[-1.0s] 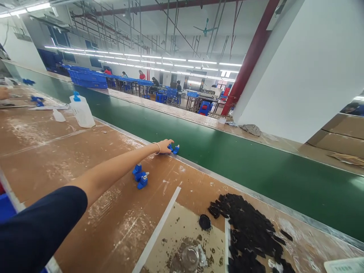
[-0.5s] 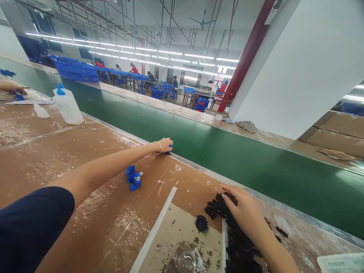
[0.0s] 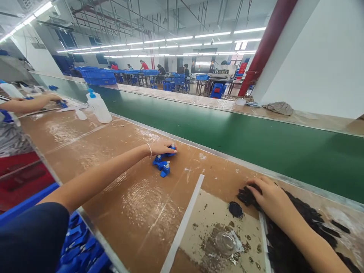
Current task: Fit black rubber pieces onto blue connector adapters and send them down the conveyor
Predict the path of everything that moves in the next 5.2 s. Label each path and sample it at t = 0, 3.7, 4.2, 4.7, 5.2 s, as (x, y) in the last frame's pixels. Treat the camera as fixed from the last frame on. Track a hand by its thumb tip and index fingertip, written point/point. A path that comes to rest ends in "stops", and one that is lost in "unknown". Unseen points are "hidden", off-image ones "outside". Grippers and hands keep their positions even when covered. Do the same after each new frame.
blue connector adapter: hidden (201, 238) (197, 232) (191, 233) (175, 228)
left hand: (178, 152)/(177, 151) (201, 251)/(210, 253) (193, 233)/(190, 231) (194, 243)/(182, 230) (199, 198)/(194, 189)
right hand: (246, 182)/(248, 183) outside/(211, 243) (258, 213)/(260, 206) (259, 216)/(260, 213) (258, 229)/(247, 217)

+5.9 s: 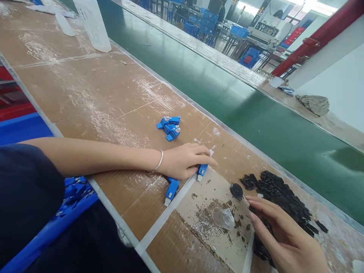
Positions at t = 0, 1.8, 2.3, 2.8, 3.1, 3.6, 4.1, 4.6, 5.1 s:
blue connector adapter: (202, 171) (213, 228) (211, 232) (208, 212) (208, 193) (186, 188) (179, 180) stops
black rubber piece: hidden hidden hidden (217, 215) (215, 196) hidden hidden hidden hidden
left hand: (197, 166)/(212, 168) (212, 251)/(221, 204) (216, 246)/(214, 207) (218, 221)/(214, 195) (216, 192)/(218, 180) (196, 186)/(206, 187) (183, 133)/(181, 132) (188, 151)/(192, 152) (190, 152)/(200, 150)

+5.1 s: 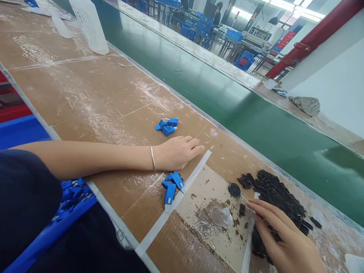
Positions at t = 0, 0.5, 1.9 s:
black rubber piece: (242, 210) hidden (236, 224)
left hand: (188, 153)/(199, 151) (190, 153)/(199, 151) (194, 159)/(199, 153)
right hand: (256, 216)/(245, 206) (246, 215)/(241, 205) (241, 237)/(231, 215)

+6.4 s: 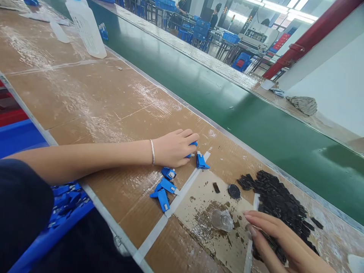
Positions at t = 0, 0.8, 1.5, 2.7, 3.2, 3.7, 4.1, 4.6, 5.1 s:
blue connector adapter: (191, 152) (206, 211) (203, 201) (208, 227) (206, 229) (207, 228) (206, 221) hidden hidden
black rubber piece: (216, 187) (222, 197) (228, 206) hidden hidden (222, 231) (219, 223) hidden hidden
left hand: (188, 158)/(188, 153) (219, 200)/(221, 197) (204, 207)/(214, 201) (223, 238)/(227, 212) (213, 256)/(219, 203) (211, 234)/(216, 206) (215, 219)/(215, 200) (183, 193)/(187, 191) (198, 167)/(206, 167)
right hand: (251, 230)/(245, 218) (221, 189)/(215, 192) (233, 212)/(226, 205) (237, 239)/(225, 213) unknown

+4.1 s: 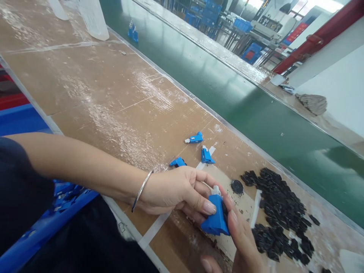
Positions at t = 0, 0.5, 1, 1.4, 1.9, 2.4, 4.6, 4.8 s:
blue connector adapter: (216, 215) hidden hidden hidden hidden hidden (174, 168) (174, 168)
blue connector adapter: (206, 155) (206, 155) (208, 160) (200, 163) (199, 160) (198, 164) (208, 221) (207, 225)
black rubber piece: hidden hidden hidden hidden hidden (281, 211) hidden (215, 226)
left hand: (224, 213)/(222, 194) (187, 186)/(191, 184) (204, 162)/(212, 162) (197, 165)/(204, 165) (198, 164)/(202, 162) (195, 166)/(194, 164) (193, 206)/(231, 190) (192, 209)/(233, 191)
right hand: (211, 243)/(230, 212) (271, 212)/(268, 205) (265, 207)/(257, 203) (266, 206)/(260, 205) (261, 201)/(257, 200) (285, 218)/(286, 213) unknown

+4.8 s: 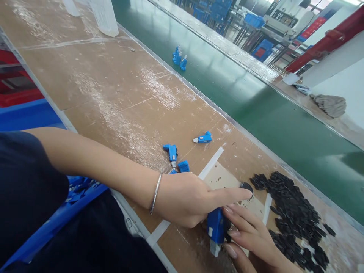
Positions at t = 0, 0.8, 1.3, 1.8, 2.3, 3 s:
blue connector adapter: (216, 227) (210, 225) (211, 179) (200, 171) (190, 164) hidden
blue connector adapter: (204, 138) (204, 138) (204, 138) (204, 141) (205, 143) (232, 177)
left hand: (201, 209)/(246, 194) (202, 216)/(242, 190) (199, 175)/(212, 182) (214, 156)/(213, 158) (200, 145)/(210, 142) (226, 180)/(243, 178)
right hand: (230, 237)/(227, 236) (210, 236)/(207, 220) (284, 207)/(285, 197) (279, 209)/(276, 207) (274, 211)/(270, 212) (302, 229)/(299, 211)

